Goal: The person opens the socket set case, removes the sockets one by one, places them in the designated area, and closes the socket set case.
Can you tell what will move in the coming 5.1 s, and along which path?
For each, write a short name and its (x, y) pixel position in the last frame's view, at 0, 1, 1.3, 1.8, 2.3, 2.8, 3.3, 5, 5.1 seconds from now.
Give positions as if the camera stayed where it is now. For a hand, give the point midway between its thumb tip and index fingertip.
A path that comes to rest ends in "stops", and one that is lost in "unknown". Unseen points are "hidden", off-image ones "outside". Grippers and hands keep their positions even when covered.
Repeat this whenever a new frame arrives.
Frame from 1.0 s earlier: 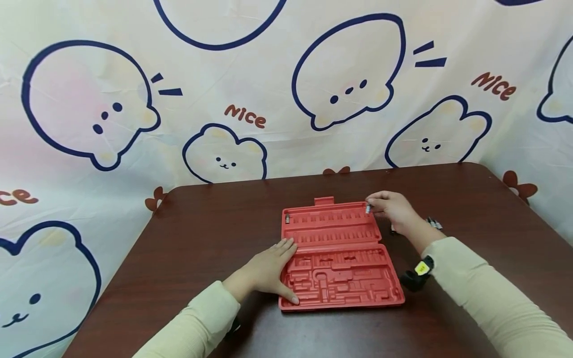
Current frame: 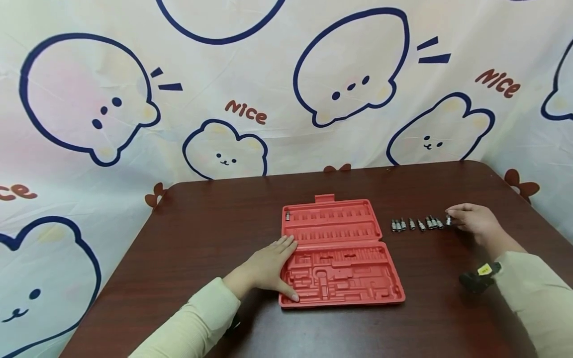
right hand: (437, 210) (438, 214) (442, 206) (411, 198) (357, 197) (314, 199) (294, 203) (282, 207) (280, 210)

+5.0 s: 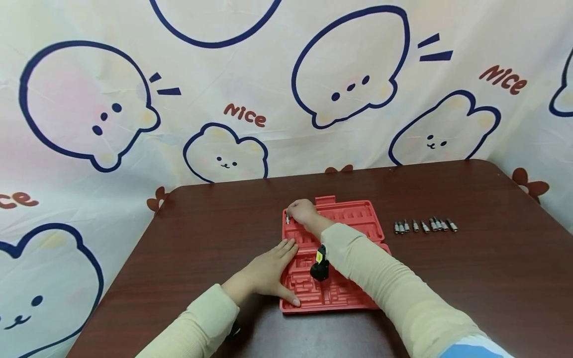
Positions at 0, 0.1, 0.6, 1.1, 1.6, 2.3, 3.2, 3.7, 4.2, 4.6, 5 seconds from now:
small metal bit socket: (288, 219) (288, 219) (290, 209) (315, 208) (374, 211) (455, 219) (460, 224) stops
right hand: (282, 210) (281, 212) (285, 202) (311, 200) (367, 202) (446, 208) (452, 217) (453, 215) (421, 201) (376, 200) (362, 206)

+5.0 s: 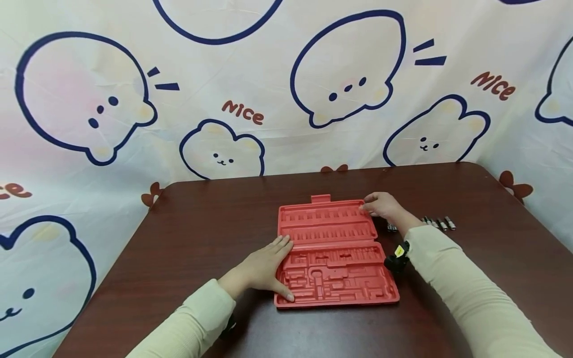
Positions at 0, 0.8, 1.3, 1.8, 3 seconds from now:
red plastic socket set case: (332, 250) (329, 249) (330, 249) (335, 265) (331, 267)
left hand: (288, 268) (281, 232) (282, 208) (283, 243) (335, 286)
right hand: (356, 204) (354, 195) (364, 203) (370, 239) (364, 283)

